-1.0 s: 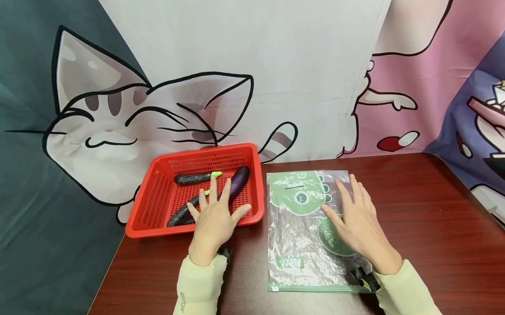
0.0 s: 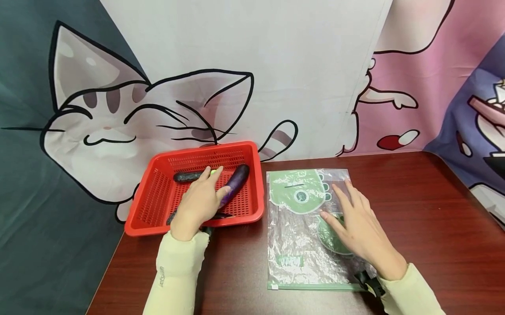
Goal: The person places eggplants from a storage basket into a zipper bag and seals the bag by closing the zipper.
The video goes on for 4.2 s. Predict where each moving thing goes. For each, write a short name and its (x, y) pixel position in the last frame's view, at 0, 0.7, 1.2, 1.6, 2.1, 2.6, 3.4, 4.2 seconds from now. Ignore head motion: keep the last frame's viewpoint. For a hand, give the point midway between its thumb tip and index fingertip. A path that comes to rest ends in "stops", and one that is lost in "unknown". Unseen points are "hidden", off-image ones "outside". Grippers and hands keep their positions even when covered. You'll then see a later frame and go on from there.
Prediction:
left hand: (224, 178) (221, 174) (222, 176) (221, 178) (222, 185) (224, 192) (222, 195) (219, 191)

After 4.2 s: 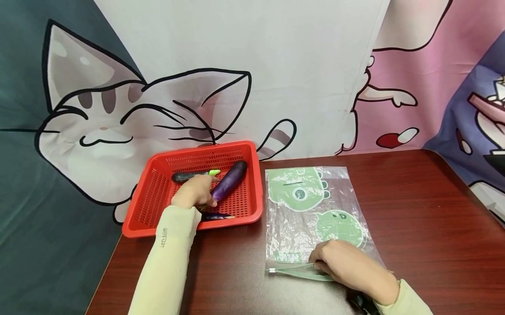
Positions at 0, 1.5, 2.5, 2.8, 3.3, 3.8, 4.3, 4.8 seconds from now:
large purple eggplant: (226, 186) (226, 180) (245, 198) (250, 207) (257, 222) (264, 234) (267, 239) (270, 244)
clear zipper bag with green cartoon print: (315, 220) (314, 212) (315, 210) stops
left hand: (217, 191) (212, 197) (225, 218) (228, 224) (234, 235) (239, 246) (243, 248) (246, 253)
right hand: (319, 270) (311, 250) (309, 245) (309, 243) (308, 242) (310, 243) (310, 237) (315, 227)

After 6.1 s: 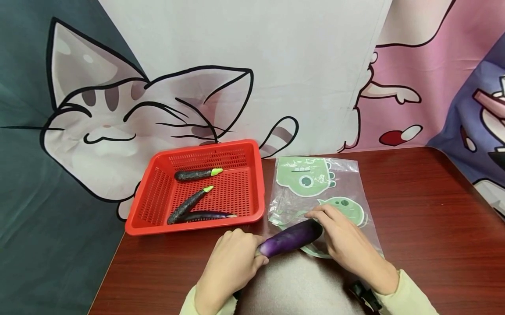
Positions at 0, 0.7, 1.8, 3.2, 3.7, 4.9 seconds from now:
large purple eggplant: (286, 241) (297, 237) (310, 229) (327, 216) (329, 213) (335, 206)
left hand: (267, 258) (275, 254) (294, 247) (309, 239) (312, 237) (312, 229)

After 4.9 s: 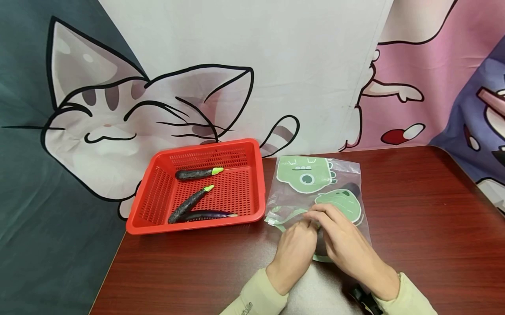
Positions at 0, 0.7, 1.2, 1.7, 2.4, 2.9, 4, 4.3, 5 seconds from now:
left hand: (313, 228) (313, 230) (312, 234) (310, 241) (281, 215) (245, 187) (216, 170) (211, 170) (196, 188)

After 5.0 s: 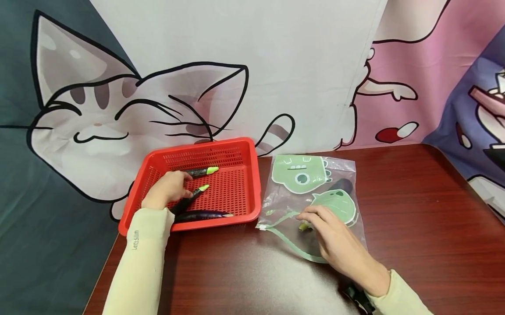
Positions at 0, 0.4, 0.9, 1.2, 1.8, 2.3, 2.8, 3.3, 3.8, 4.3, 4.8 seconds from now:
small dark eggplant with bright green stem: (185, 202) (185, 202) (184, 203) (185, 203) (185, 201) (184, 195) (183, 190) (184, 186) (191, 187) (200, 198) (213, 208)
left hand: (190, 188) (187, 197) (181, 205) (179, 207) (176, 209) (180, 199) (182, 192) (184, 188) (189, 188) (199, 197) (211, 209)

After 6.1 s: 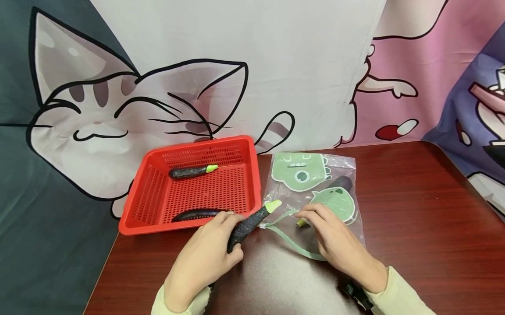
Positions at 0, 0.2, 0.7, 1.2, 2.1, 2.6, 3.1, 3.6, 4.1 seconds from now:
small dark eggplant with bright green stem: (242, 228) (247, 231) (258, 238) (266, 240) (284, 242) (293, 240) (301, 235) (308, 234) (312, 234)
left hand: (240, 234) (242, 241) (251, 245) (259, 247) (275, 255) (286, 249) (295, 245) (302, 242) (305, 242)

